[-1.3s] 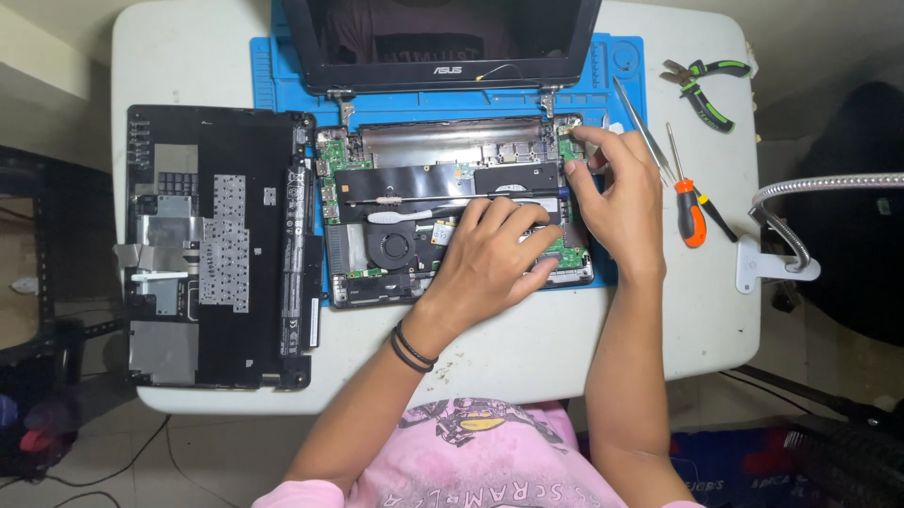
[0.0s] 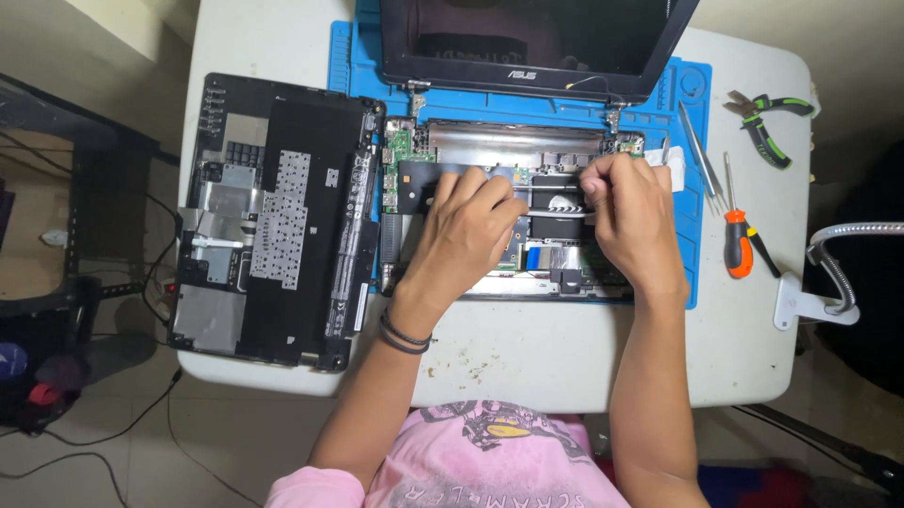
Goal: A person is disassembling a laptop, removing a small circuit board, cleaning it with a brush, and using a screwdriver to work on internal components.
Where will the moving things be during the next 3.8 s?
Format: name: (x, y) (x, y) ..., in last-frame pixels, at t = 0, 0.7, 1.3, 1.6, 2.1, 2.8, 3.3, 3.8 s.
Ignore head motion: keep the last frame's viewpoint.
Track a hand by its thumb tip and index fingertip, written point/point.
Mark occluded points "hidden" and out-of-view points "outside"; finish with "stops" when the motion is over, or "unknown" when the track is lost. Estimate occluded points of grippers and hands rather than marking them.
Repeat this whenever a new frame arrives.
long screwdriver with black handle and blue cap: (544, 188) (604, 179) (641, 173) (644, 176) (666, 175) (680, 189) (697, 196) (720, 201)
left hand: (511, 214)/(513, 217) (510, 173)/(513, 154) (529, 190)/(528, 167) (527, 184)/(529, 174) (519, 172)/(521, 174) (508, 176)/(510, 179) (511, 172)/(509, 184) (524, 181)/(517, 190)
right hand: (583, 177)/(590, 190) (658, 178)/(670, 162) (737, 166)/(716, 163) (735, 169)/(718, 165) (771, 170)/(744, 175) (807, 186)/(771, 186) (818, 207)/(802, 193) (852, 196)/(823, 192)

